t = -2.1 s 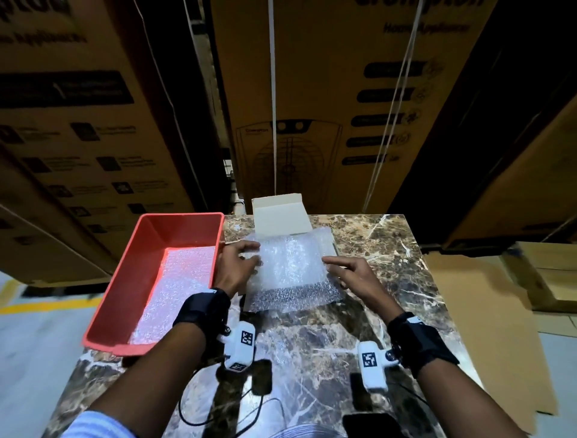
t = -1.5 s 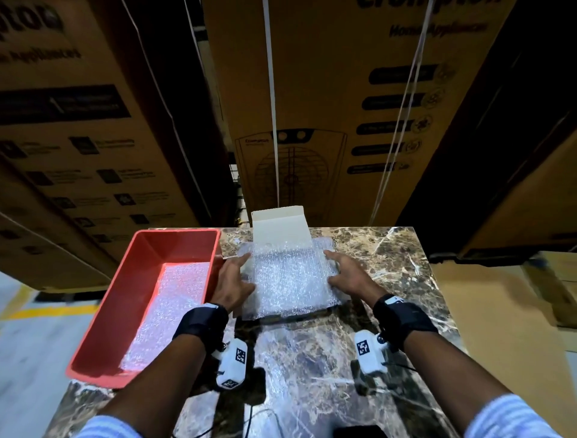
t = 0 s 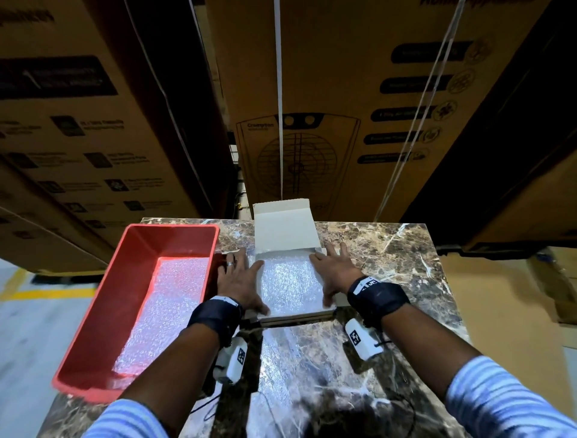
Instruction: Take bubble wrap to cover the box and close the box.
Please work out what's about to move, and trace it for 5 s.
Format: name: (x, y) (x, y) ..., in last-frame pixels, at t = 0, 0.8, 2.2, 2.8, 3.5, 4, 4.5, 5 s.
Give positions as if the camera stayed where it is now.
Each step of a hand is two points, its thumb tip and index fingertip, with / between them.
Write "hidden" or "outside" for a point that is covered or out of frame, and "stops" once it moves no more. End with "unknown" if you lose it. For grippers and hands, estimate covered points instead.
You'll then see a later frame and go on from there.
clear bubble wrap sheet: (290, 284) (289, 284) (291, 286) (293, 286) (293, 288) (302, 292) (314, 299) (314, 299)
small cardboard box: (291, 284) (291, 284) (291, 284) (291, 284) (291, 284) (291, 284) (313, 300) (313, 302)
left hand: (270, 313)/(262, 257) (264, 307)/(259, 254) (266, 308)/(260, 252) (266, 306)/(259, 256) (264, 312)/(258, 257) (275, 321)/(268, 260) (269, 293)/(241, 261) (269, 299)/(263, 275)
right hand: (323, 307)/(313, 255) (322, 306)/(317, 262) (322, 303)/(306, 253) (323, 313)/(309, 253) (325, 311)/(314, 254) (334, 320)/(323, 257) (355, 296)/(359, 264) (381, 301)/(377, 287)

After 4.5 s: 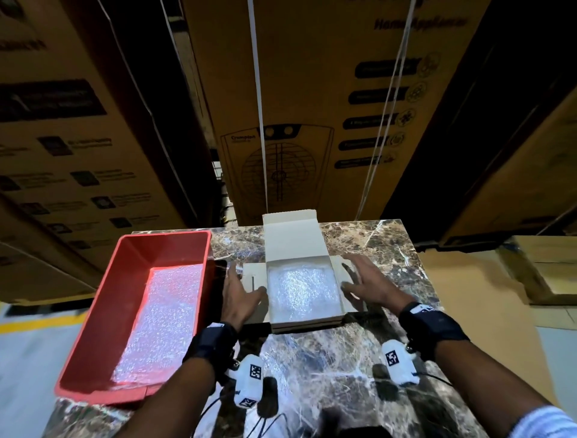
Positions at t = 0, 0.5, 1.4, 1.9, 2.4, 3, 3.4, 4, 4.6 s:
small cardboard box: (304, 292) (304, 296) (306, 297) (305, 295) (305, 289) (306, 275) (305, 272) (304, 290) (303, 298)
left hand: (262, 289)/(233, 261) (262, 294)/(255, 273) (296, 305)/(292, 283) (295, 301)/(292, 286) (294, 287)/(277, 256) (288, 240)/(265, 221) (271, 205)/(253, 194) (279, 260)/(279, 243) (284, 315)/(288, 305)
right hand: (342, 285)/(343, 256) (365, 286)/(361, 275) (319, 301)/(319, 277) (320, 296)/(313, 292) (317, 285)/(321, 257) (301, 235)/(320, 215) (314, 210)/(334, 187) (327, 252)/(328, 238) (321, 314)/(322, 299)

